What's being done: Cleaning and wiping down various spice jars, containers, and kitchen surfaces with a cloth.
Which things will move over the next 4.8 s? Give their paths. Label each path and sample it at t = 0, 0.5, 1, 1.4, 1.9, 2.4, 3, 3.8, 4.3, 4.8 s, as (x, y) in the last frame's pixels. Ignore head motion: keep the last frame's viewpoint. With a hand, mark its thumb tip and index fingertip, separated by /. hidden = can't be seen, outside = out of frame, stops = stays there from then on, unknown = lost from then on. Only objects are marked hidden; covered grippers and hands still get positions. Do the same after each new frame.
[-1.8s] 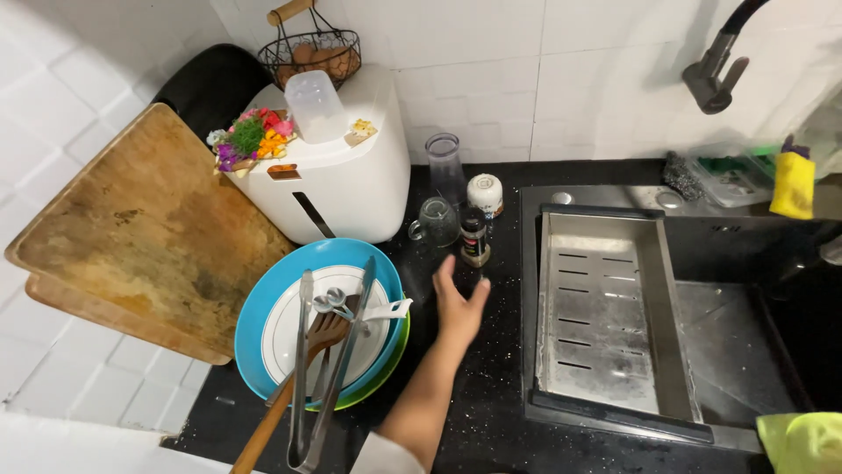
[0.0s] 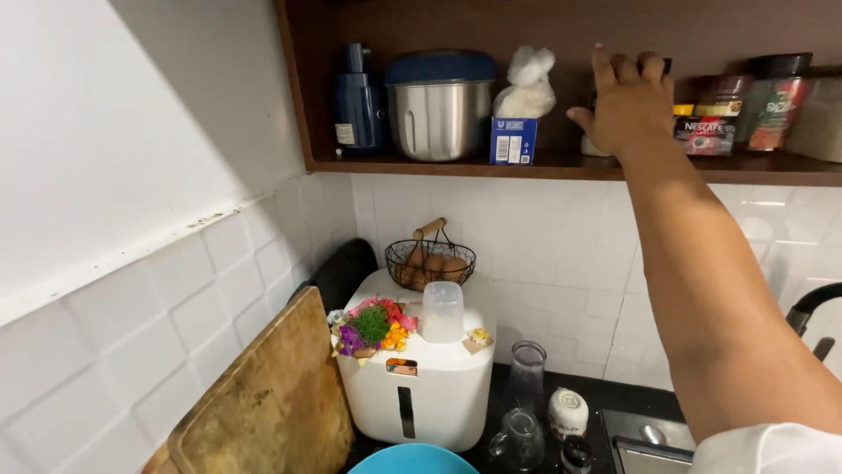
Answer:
black-capped spice bottle with pale powder: hidden hidden (686, 251) outside outside outside outside outside outside outside
right hand: (573, 111)/(605, 41) (589, 101)/(617, 39) (680, 261)/(730, 228) outside outside outside outside outside outside outside

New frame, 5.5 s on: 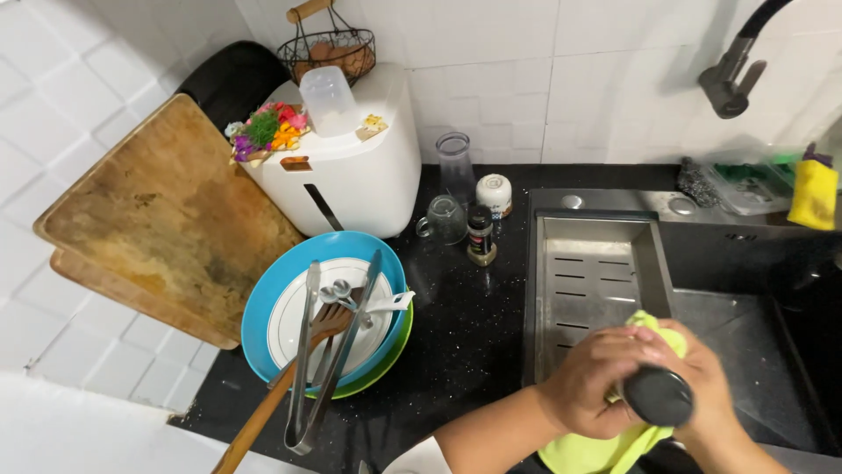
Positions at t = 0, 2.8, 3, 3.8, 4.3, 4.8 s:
black-capped spice bottle with pale powder: (647, 392) (446, 248) stops
clear spice bottle with black cap: hidden outside outside (525, 104) (531, 298) (555, 359)
lime green cloth: (612, 421) hidden hidden (534, 312) (546, 382) (607, 356)
right hand: (650, 337)/(637, 330) outside outside (529, 140)/(570, 52) (568, 387)/(585, 332) (591, 387)/(612, 334)

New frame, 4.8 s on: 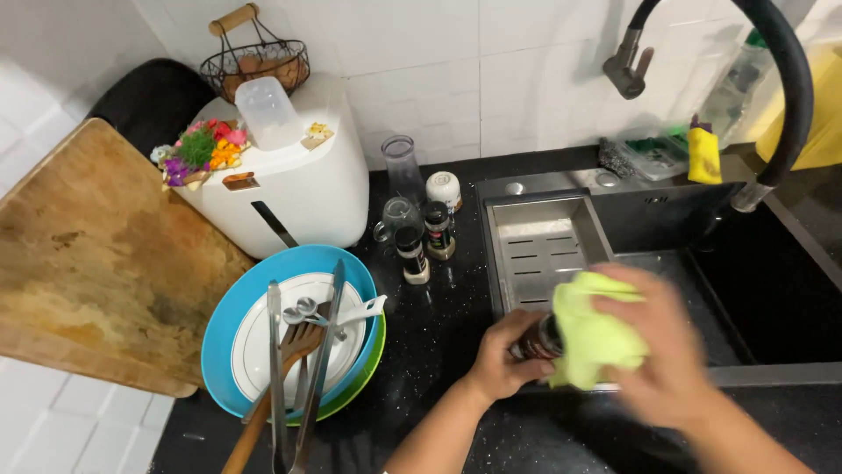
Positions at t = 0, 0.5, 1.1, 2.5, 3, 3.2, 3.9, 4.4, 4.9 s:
clear spice bottle with black cap: (539, 340) (533, 297) (507, 275) (472, 285) (476, 316) (440, 289) (442, 262) (426, 251) (426, 251)
lime green cloth: (595, 329) (541, 339) (502, 327) (519, 378) (519, 390) (513, 397) (504, 387) (508, 360) hidden
left hand: (551, 366)/(544, 317) (535, 333)/(542, 299) (508, 310)/(517, 288) (483, 309)/(477, 285) (518, 332)/(496, 299) (480, 292)/(457, 276) (456, 279)/(414, 257) (508, 370)/(507, 345) (508, 323)/(498, 318)
right hand: (583, 360)/(595, 307) (520, 353)/(535, 330) (501, 338)/(505, 306) (508, 320)/(492, 302) (518, 299)/(500, 311) (497, 331)/(489, 350) (454, 272)/(471, 236) (476, 232)/(474, 211) outside

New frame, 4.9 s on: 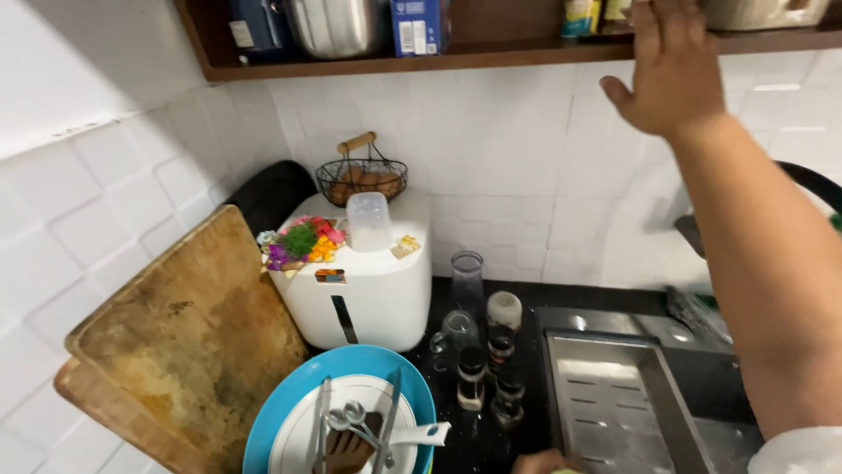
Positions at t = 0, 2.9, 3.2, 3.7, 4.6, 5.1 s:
small yellow-lidded jar: (579, 17) (570, 197) (557, 427) (568, 449) (600, 443) (596, 445)
right hand: (604, 84)/(641, 9) (568, 210)/(592, 160) (562, 452)/(568, 401) outside/(645, 457) (632, 466)/(631, 424) outside/(638, 448)

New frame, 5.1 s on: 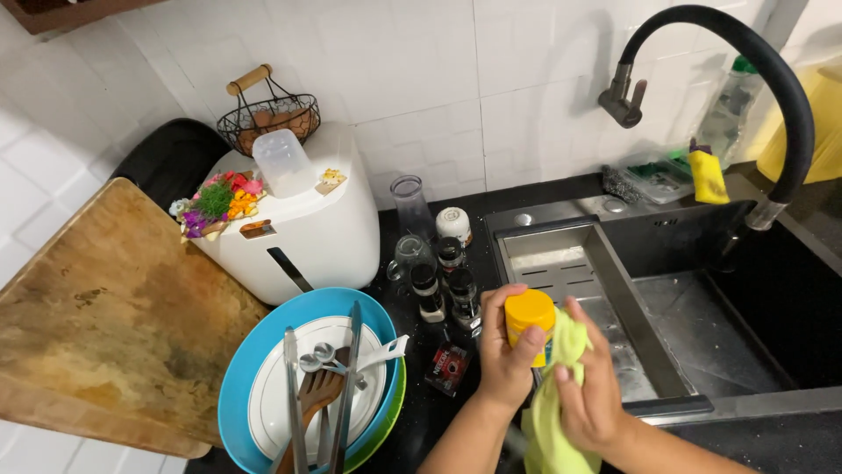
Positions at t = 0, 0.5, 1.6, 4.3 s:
lime green cloth: (559, 402) (563, 387) (608, 397) (505, 341)
small yellow-lidded jar: (530, 327) (539, 332) (486, 321) (470, 300)
left hand: (541, 337)/(523, 291) (548, 338)/(538, 302) (499, 331)/(483, 298) (482, 329)/(509, 314)
right hand: (565, 358)/(568, 319) (567, 351)/(564, 320) (646, 295)/(632, 302) (485, 131)/(493, 46)

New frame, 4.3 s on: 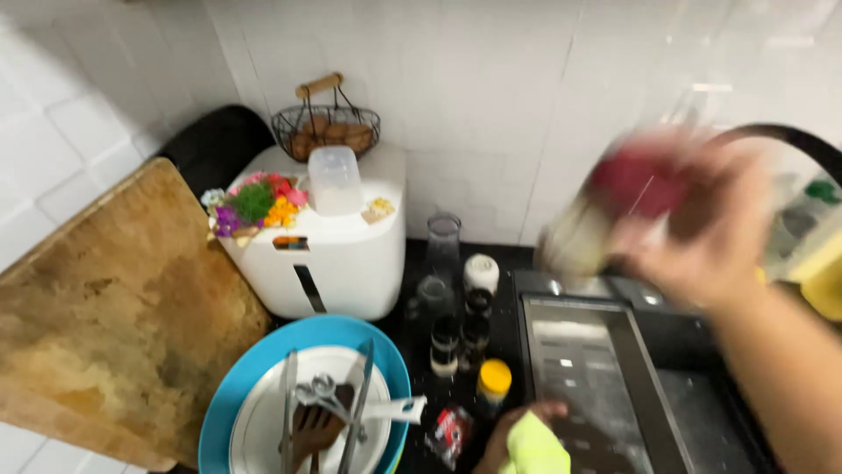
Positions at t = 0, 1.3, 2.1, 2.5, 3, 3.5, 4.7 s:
lime green cloth: (535, 448) outside outside outside outside outside outside
glass jar with maroon lid: (612, 211) outside outside outside outside outside outside
left hand: (511, 426)/(543, 415) outside outside/(668, 471) outside/(661, 428) outside outside/(675, 431) outside
right hand: (614, 253)/(649, 162) outside outside outside outside outside/(749, 444) outside/(645, 460)

